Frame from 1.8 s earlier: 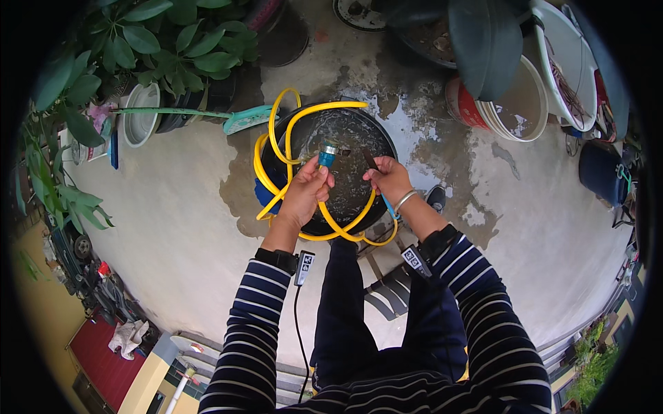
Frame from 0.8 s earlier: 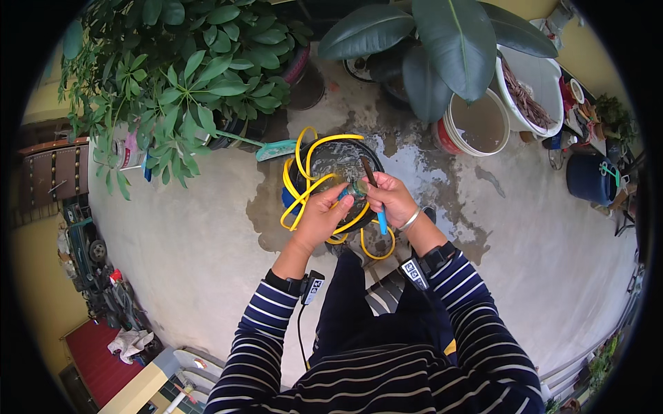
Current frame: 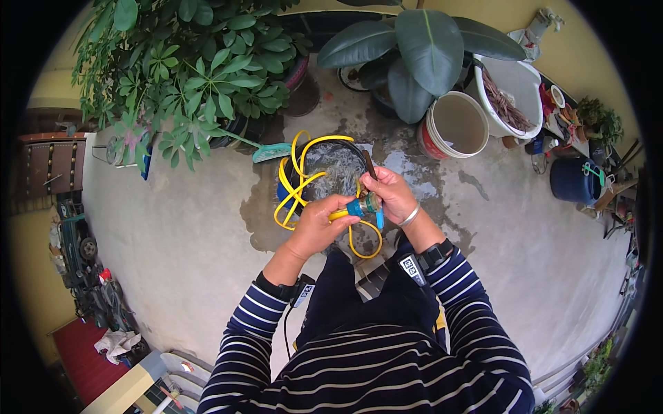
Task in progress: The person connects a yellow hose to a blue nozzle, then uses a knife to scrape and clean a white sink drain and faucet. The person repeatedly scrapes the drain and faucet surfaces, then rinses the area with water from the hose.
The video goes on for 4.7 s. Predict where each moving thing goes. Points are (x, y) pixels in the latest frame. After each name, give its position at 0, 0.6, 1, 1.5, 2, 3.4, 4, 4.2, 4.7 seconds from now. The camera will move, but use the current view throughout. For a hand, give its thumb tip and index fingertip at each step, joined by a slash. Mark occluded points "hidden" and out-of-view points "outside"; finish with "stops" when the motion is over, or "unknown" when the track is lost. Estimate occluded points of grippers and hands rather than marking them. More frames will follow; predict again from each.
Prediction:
yellow hose with blue nozzle: (354, 208) (342, 219) (330, 223) (325, 220) (289, 200) (423, 116) (447, 130) (457, 137) (494, 187)
knife with blue handle: (374, 188) (374, 200) (362, 203) (371, 212) (389, 169) (514, 297) (560, 201) (561, 159) (522, 118)
bundle of pink straps: (503, 105) (503, 105) (503, 105) (503, 105) (503, 105) (503, 105) (503, 105) (503, 105) (492, 97)
left hand: (356, 220)/(353, 200) (352, 237)/(349, 212) (343, 239)/(333, 214) (337, 235)/(325, 216) (305, 205)/(294, 198) (423, 122)/(426, 113) (451, 140)/(446, 134) (463, 146)/(458, 140) (494, 188)/(494, 186)
right hand: (365, 177)/(362, 179) (359, 198)/(359, 197) (361, 206)/(357, 202) (356, 219)/(356, 214) (389, 175)/(386, 171) (505, 296)/(506, 297) (553, 202)/(553, 202) (555, 159)/(556, 158) (510, 119)/(512, 102)

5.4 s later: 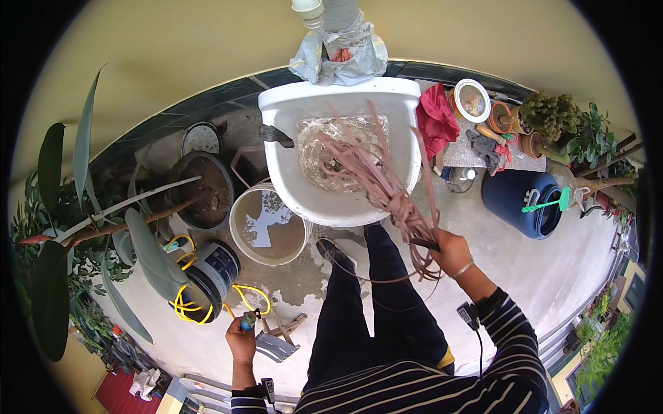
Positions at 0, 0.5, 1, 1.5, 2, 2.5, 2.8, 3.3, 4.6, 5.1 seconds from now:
yellow hose with blue nozzle: (247, 324) (246, 317) (262, 323) (264, 318) (272, 315) (284, 331) (288, 327) (288, 323) (274, 325) (265, 323)
knife with blue handle: (434, 246) (486, 269) (463, 194) (461, 154) (457, 150) stops
bundle of pink straps: (392, 197) (461, 221) (441, 220) stops
clump of dead leaves and debris: hidden (333, 176) (333, 176) (333, 176) (333, 176) (333, 176) (348, 181) (353, 181) (332, 242) (421, 263)
left hand: (251, 322)/(249, 321) (254, 317)/(251, 316) (270, 322)/(267, 323) (270, 316)/(268, 315) (276, 316)/(273, 313) (289, 328)/(285, 325) (291, 326)/(288, 322) (291, 321)/(288, 317) (277, 325)/(274, 320) (269, 323)/(267, 320)
right hand: (432, 252)/(434, 236) (476, 278)/(499, 258) (456, 196)/(456, 196) (457, 160)/(465, 146) (442, 155)/(438, 141) (335, 166)/(317, 155) (363, 185)/(348, 184) (357, 183)/(357, 164) (337, 247)/(342, 248) (420, 264)/(421, 264)

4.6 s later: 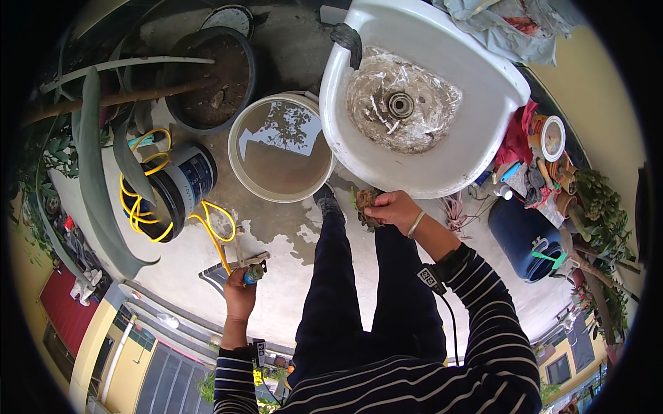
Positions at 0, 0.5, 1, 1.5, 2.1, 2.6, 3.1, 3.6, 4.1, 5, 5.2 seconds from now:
yellow hose with blue nozzle: (250, 277) (238, 271) (243, 268) (252, 266) (255, 262) (257, 261) (262, 266) (260, 268) (246, 268) (233, 245) (231, 240)
clump of dead leaves and debris: (367, 205) (421, 252) (413, 232) stops
dark gray rag: (348, 42) (348, 42) (348, 42) (348, 42) (348, 42) (348, 42) (348, 42) (349, 20) (426, 87) (453, 223) (443, 233)
left hand: (253, 278)/(250, 271) (242, 272)/(240, 268) (245, 270)/(244, 265) (255, 266)/(252, 262) (258, 262)/(256, 256) (259, 262)/(257, 257) (264, 267)/(262, 260) (262, 267)/(259, 263) (247, 270)/(246, 264) (239, 249)/(233, 244) (237, 245)/(231, 237)
right hand: (364, 211)/(370, 214) (420, 253)/(420, 253) (444, 247)/(447, 246) (399, 103)/(395, 86) (396, 165)/(388, 158) (404, 114)/(405, 103) (351, 50)/(352, 54) (406, 8)/(393, 8) (464, 137)/(468, 125) (466, 264)/(470, 262) (456, 269)/(459, 267)

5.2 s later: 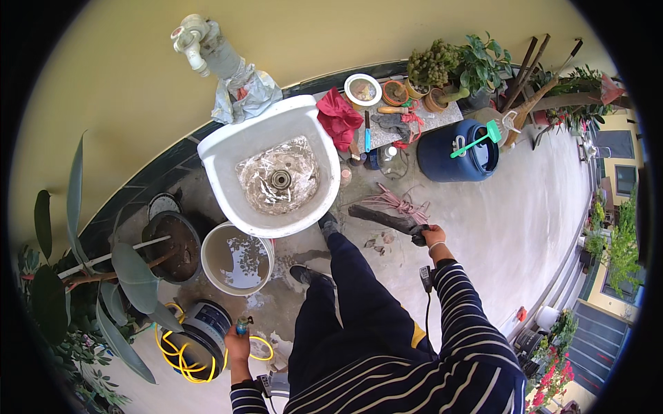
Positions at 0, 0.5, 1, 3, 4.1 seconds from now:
yellow hose with blue nozzle: (241, 328) (242, 324) (233, 323) (293, 359) (278, 338)
dark gray rag: (392, 220) (417, 242) (381, 224) stops
left hand: (246, 329)/(241, 327) (248, 326)/(242, 325) (241, 324)/(234, 322) (296, 358)/(291, 355) (282, 336)/(278, 333)
right hand: (422, 231)/(424, 227) (426, 245)/(429, 246) (432, 237)/(431, 231) (252, 240)/(253, 236) (287, 185)/(287, 187)

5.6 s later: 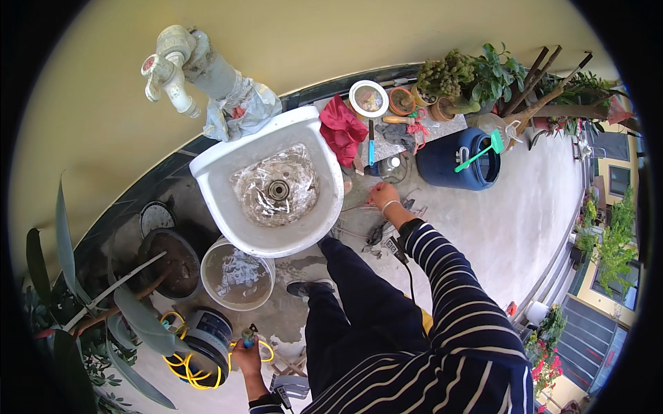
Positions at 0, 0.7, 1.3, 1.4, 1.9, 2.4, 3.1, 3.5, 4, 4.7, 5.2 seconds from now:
yellow hose with blue nozzle: (248, 341) (234, 410) hidden hidden outside outside (269, 361) (257, 335) (272, 303) (181, 241) outside
knife with blue handle: (371, 145) (371, 145) (371, 145) (371, 145) (371, 145) (371, 145) (371, 145) (371, 142) (387, 157) (391, 184) (362, 179)
left hand: (256, 337)/(252, 341) (245, 343)/(242, 348) (243, 369)/(247, 373) (246, 373)/(251, 377) (256, 373)/(257, 376) (255, 356)/(255, 358) (264, 345)/(262, 348) (264, 340)/(263, 343) (275, 316)/(267, 318) (221, 260)/(218, 266) (245, 267)/(246, 266)
right hand: (369, 190)/(371, 193) (377, 166)/(383, 173) (192, 123)/(203, 102) (196, 145)/(205, 125) (192, 80)/(218, 75) (186, 85)/(205, 90) (405, 178)/(405, 180) (365, 150)/(373, 149) (382, 162)/(389, 161) (399, 189)/(399, 189) (378, 186)/(375, 186)

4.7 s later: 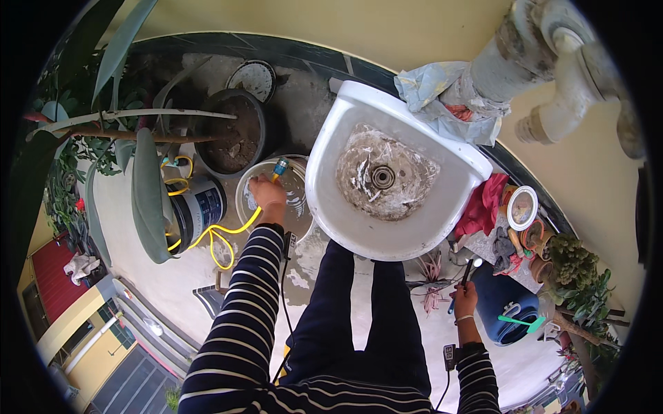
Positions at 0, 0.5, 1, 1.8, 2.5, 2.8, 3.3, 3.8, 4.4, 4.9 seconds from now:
yellow hose with blue nozzle: (279, 170) (94, 368) stops
knife with blue handle: (463, 284) (458, 266) (494, 252) hidden (629, 190) hidden (634, 193) (603, 121) (590, 129) (586, 149)
left hand: (277, 178)/(269, 178) (288, 199)/(289, 199) (349, 101)/(364, 141) (543, 63)/(516, 20) (543, 44)/(522, 36) (539, 70)/(511, 62) (523, 82)/(501, 69) (538, 84)/(517, 68) (519, 72)/(499, 61) (520, 74)/(498, 61)
right hand: (459, 285)/(459, 286) (455, 273)/(454, 271) (468, 244)/(465, 228) (597, 191)/(589, 151) (583, 142)/(566, 133) (569, 152)/(575, 147) (552, 126)/(558, 115) (533, 101)/(532, 112) (521, 101)/(513, 103) (514, 120)/(509, 124)

